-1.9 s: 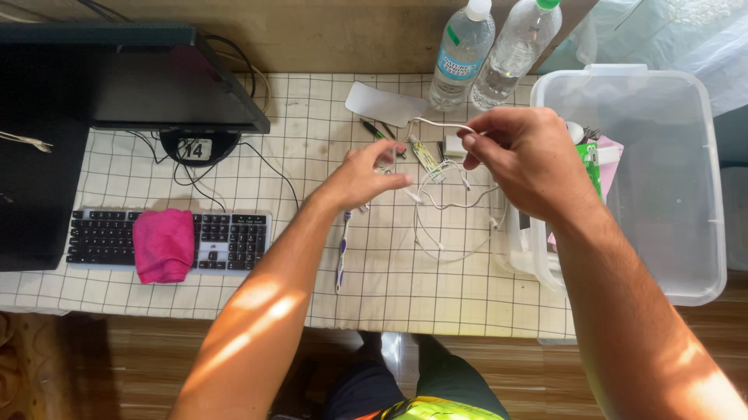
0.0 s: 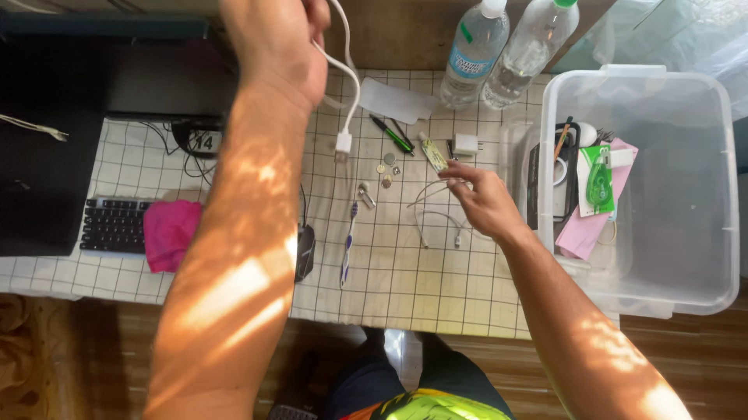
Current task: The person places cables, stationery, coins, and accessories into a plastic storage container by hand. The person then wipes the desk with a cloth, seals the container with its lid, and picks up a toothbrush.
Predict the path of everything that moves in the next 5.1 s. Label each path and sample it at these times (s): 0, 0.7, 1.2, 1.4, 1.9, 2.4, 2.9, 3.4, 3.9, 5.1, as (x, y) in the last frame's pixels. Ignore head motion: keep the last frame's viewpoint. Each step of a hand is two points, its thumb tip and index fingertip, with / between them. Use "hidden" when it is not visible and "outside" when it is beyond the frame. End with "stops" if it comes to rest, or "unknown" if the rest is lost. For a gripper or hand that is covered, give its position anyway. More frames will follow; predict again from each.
white USB cable: hidden (375, 132) (365, 107) (380, 117) (349, 131) (337, 131) (354, 168) (457, 159) (486, 139) (614, 137)
right hand: (449, 182)/(442, 170) (429, 124)/(417, 135) (413, 133)/(402, 140) (410, 143)/(393, 143) (424, 183)/(416, 196) (452, 192)/(447, 214) (452, 198)/(437, 188) (465, 150)/(457, 124) (498, 135)/(490, 130) (677, 174)/(666, 158)

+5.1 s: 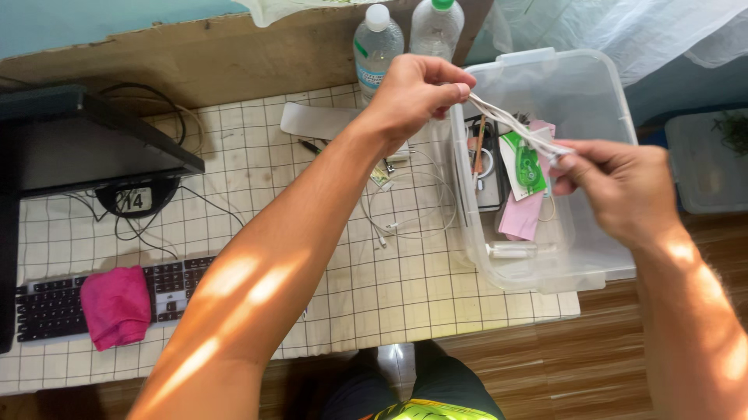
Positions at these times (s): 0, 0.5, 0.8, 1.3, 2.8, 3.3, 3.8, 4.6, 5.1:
white USB cable: (514, 126) (495, 159) (479, 163) (484, 148) stops
thin white looped cable: (411, 212) (411, 212) (411, 212) (411, 212) (392, 215) (391, 215) (379, 211) (370, 219) (367, 218)
left hand: (466, 88)/(472, 87) (499, 107)/(515, 93) (497, 111)/(513, 90) (440, 108)/(446, 93) (352, 228)/(337, 209) (363, 227)/(344, 221) (377, 224)/(370, 229) (359, 246)/(360, 249) (348, 243)/(349, 243)
right hand: (563, 156)/(553, 141) (513, 188)/(510, 191) (484, 196)/(492, 187) (461, 181)/(463, 163) (388, 252)/(385, 244) (399, 251)/(401, 228) (398, 232)/(414, 226) (391, 216)/(393, 216) (399, 217)/(395, 212)

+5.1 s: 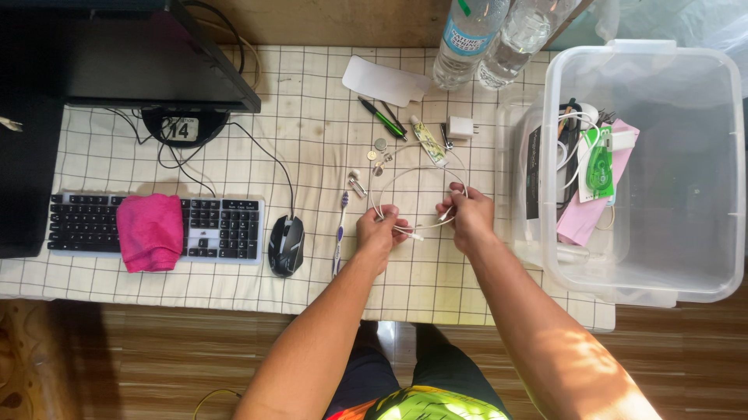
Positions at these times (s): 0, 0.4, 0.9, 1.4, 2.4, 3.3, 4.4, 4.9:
thin white looped cable: (417, 189) (415, 179) (469, 148) (627, 102) (600, 160) (602, 168) stops
small silver metal cylinder: (360, 189) (360, 189) (360, 189) (360, 189) (360, 189) hidden (367, 188) (384, 187)
left hand: (397, 211)/(396, 211) (392, 192)/(410, 190) (441, 150)/(454, 144) (585, 96)/(564, 74) (625, 119)/(632, 93) (375, 135)/(372, 129) (357, 181)/(355, 171) (360, 183)/(357, 176)
right hand: (456, 193)/(451, 188) (442, 194)/(436, 186) (468, 154)/(464, 153) (646, 129)/(649, 96) (658, 139)/(677, 117) (420, 151)/(420, 144) (366, 193)/(370, 185) (388, 194)/(393, 185)

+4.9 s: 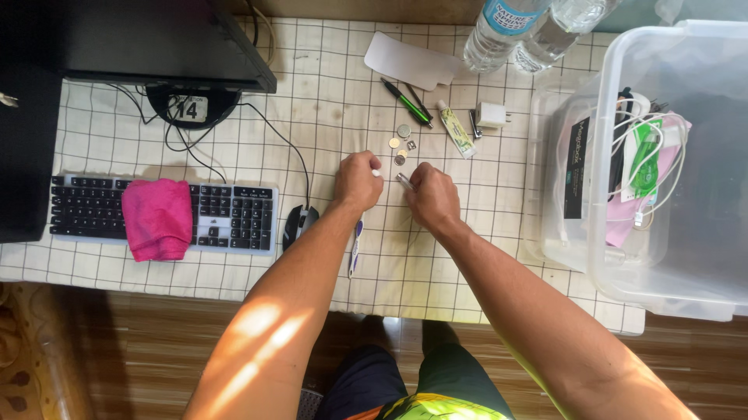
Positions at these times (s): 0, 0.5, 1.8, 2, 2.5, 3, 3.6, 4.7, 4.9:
small white earbud: (376, 173) (372, 184) (712, 132) hidden hidden hidden hidden hidden hidden
small silver metal cylinder: (403, 181) (416, 179) (739, 130) outside hidden hidden hidden hidden hidden
left hand: (379, 177)/(375, 169) (375, 187)/(370, 181) (705, 133)/(715, 118) (718, 146)/(736, 130) (723, 140)/(731, 122) (451, 140)/(448, 131) (390, 189)/(386, 181) (411, 153)/(409, 148) (450, 122)/(445, 117)
right hand: (411, 191)/(416, 181) (418, 193)/(423, 184) (701, 135)/(718, 123) (725, 153)/(742, 142) (735, 139)/outside (499, 134)/(505, 116) (406, 163)/(413, 152) (427, 139)/(427, 131) (459, 109)/(463, 101)

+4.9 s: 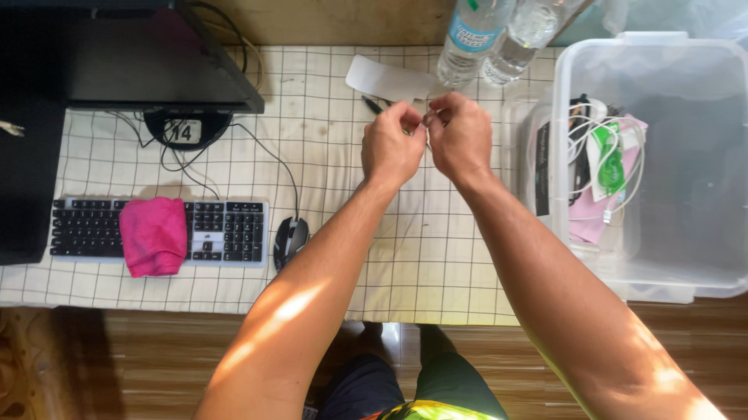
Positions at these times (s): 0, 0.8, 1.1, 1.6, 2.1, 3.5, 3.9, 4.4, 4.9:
left hand: (423, 127)/(418, 123) (618, 129)/(635, 121) (611, 135)/(629, 126) (536, 86)/(530, 83) (393, 119)/(390, 114) (389, 156)/(386, 153) (414, 124)/(411, 121) (522, 83)/(515, 83) (646, 133)/(634, 125)
right hand: (430, 116)/(433, 109) (629, 138)/(636, 129) (635, 132)/(642, 121) (551, 87)/(553, 74) (424, 140)/(427, 130) (395, 152)/(400, 150) (420, 119)/(419, 114) (552, 86)/(551, 72) (665, 149)/(665, 137)

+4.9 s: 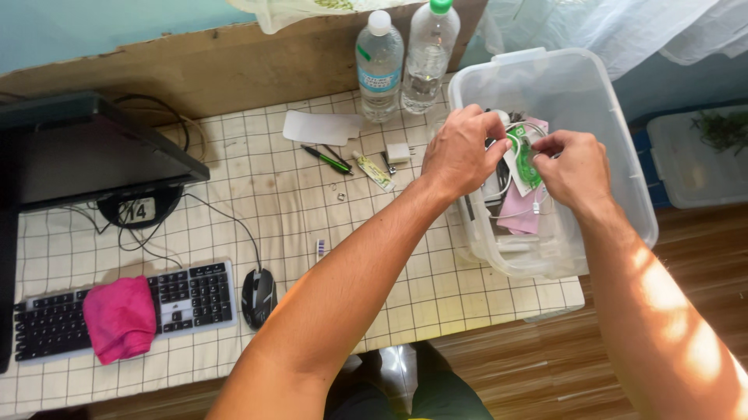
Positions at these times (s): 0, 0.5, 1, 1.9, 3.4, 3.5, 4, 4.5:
left hand: (507, 146)/(497, 141) (468, 140)/(462, 138) (336, 163)/(334, 160) (326, 194)/(325, 188) (479, 113)/(476, 109) (496, 120)/(492, 117) (485, 123)/(482, 116) (385, 113)/(384, 109)
right hand: (540, 151)/(539, 142) (486, 129)/(489, 118) (363, 174)/(363, 163) (333, 198)/(332, 197) (492, 102)/(498, 100) (505, 109)/(510, 107) (503, 102)/(509, 102) (414, 108)/(413, 102)

